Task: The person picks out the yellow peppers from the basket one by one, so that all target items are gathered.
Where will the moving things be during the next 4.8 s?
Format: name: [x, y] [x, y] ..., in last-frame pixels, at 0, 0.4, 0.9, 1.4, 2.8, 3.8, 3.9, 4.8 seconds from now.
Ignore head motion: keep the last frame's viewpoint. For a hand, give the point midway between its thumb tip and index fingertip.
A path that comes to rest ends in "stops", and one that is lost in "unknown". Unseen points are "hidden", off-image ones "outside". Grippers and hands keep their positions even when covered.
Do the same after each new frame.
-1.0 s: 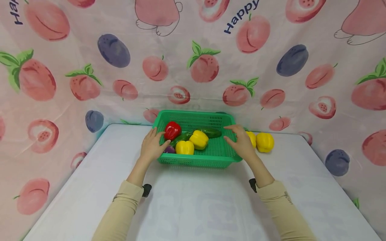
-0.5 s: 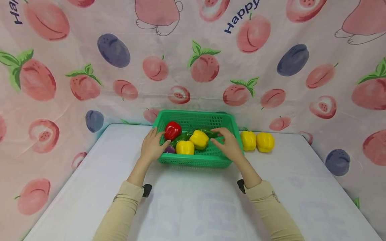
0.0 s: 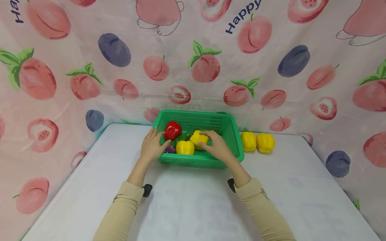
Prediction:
yellow bell pepper: [185, 149] [185, 149] [185, 149] [185, 149] [185, 147] [183, 142] [183, 141] [186, 135]
right hand: [199, 139] [192, 140] [185, 142] [182, 142] [182, 145] [182, 140] [182, 139] [183, 134]

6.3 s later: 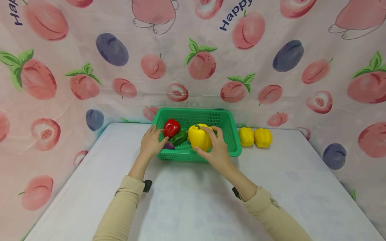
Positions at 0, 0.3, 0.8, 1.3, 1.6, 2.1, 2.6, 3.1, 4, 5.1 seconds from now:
yellow bell pepper: [200, 137] [209, 137] [222, 135] [236, 134] [242, 133] [248, 134] [250, 137] [250, 141] [249, 148] [249, 151]
right hand: [199, 138] [207, 138] [220, 136] [234, 134] [242, 133] [249, 132] [251, 135] [251, 139] [250, 144] [248, 147]

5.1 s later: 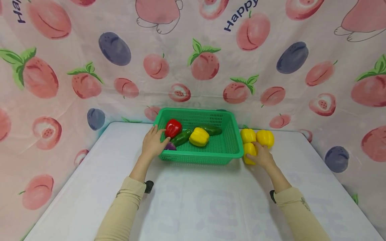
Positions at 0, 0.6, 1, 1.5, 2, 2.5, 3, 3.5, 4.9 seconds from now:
right hand: [250, 149] [251, 149] [250, 149] [250, 148] [251, 144] [250, 140] [247, 133] [239, 129] [201, 129]

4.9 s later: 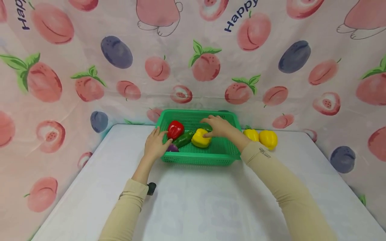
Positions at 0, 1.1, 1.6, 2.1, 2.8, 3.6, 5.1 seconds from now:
yellow bell pepper: [201, 138] [201, 138] [201, 138] [202, 139] [202, 136] [203, 132] [206, 124]
right hand: [203, 130] [192, 133] [192, 137] [194, 139] [196, 136] [196, 132] [203, 122]

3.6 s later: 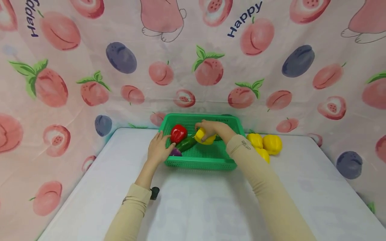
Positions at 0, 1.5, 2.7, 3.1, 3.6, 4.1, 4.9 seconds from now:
yellow bell pepper: [206, 136] [210, 129] [223, 139] [229, 140] [238, 142] [248, 142] [261, 145]
right hand: [200, 136] [206, 127] [220, 137] [227, 138] [235, 139] [245, 139] [259, 141]

